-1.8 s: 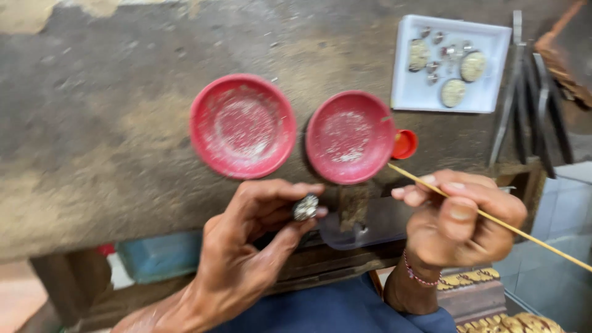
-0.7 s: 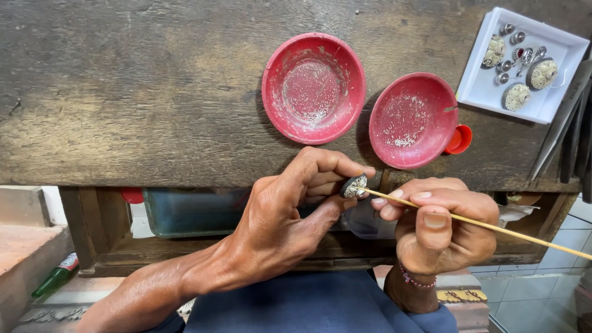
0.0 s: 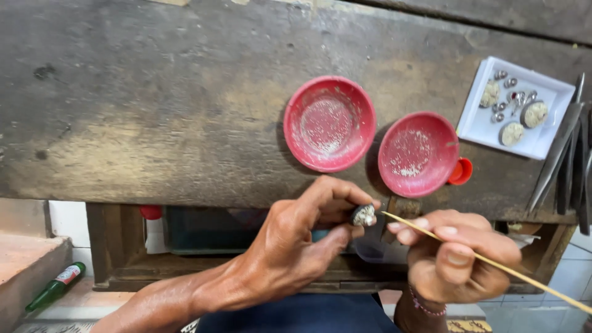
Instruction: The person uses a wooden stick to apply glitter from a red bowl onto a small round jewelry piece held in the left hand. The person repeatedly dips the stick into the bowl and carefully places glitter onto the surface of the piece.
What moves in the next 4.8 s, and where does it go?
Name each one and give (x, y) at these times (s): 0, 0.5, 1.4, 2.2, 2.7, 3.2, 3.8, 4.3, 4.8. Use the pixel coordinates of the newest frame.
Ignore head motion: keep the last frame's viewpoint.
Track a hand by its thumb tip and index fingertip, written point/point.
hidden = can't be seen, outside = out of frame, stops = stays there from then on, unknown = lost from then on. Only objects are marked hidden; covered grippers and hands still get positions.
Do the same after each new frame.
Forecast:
thin wooden stick: (492, 263) (503, 221) (514, 225) (513, 224) (517, 224) (515, 222) (526, 219) stops
small round black and silver jewelry piece: (364, 216) (356, 210) (361, 203) stops
left hand: (343, 231)/(365, 203) (343, 226)/(361, 193) (360, 223)/(363, 186) stops
right hand: (456, 243)/(452, 235) (476, 195)/(486, 192) (471, 199)/(476, 196) (473, 196)/(476, 193) (476, 196)/(478, 192) (474, 194)/(475, 190) (497, 194)/(491, 193) (482, 192)/(476, 192) (481, 192)/(475, 192)

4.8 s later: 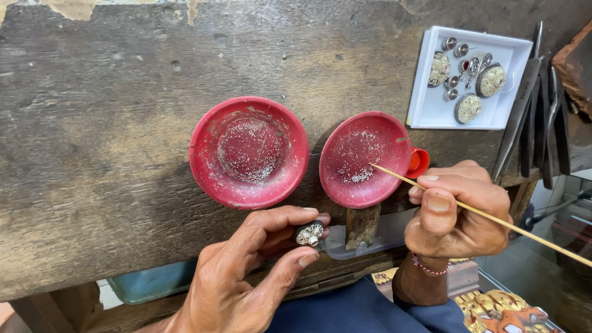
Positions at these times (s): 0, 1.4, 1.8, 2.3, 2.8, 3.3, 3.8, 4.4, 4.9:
thin wooden stick: (484, 215) (444, 258) (445, 254) (443, 262) (443, 259) (442, 264) (443, 261) (441, 258) (440, 253)
small round black and silver jewelry piece: (309, 233) (305, 258) stops
left hand: (310, 256)/(310, 213) (310, 275)/(312, 243) stops
right hand: (439, 188)/(435, 183) (397, 245)/(383, 233) (396, 239)/(382, 228) (401, 249)/(383, 233) (402, 245)/(385, 233) (402, 251)/(387, 238) (398, 249)/(388, 235) (394, 245)/(385, 236) (391, 243)/(384, 232)

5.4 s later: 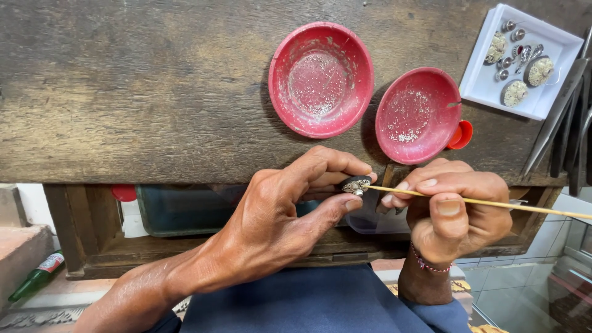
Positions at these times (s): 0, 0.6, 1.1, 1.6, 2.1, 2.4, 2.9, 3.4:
thin wooden stick: (487, 203) (487, 208) (559, 207) (574, 208) (565, 205) (565, 204) (567, 203) (562, 207)
right hand: (445, 190)/(427, 186) (443, 192)/(428, 187) (537, 182)/(539, 174) (530, 164)/(518, 161) (520, 158)/(510, 158) (517, 157)/(508, 158) (519, 156)/(509, 154) (532, 180)/(512, 170)

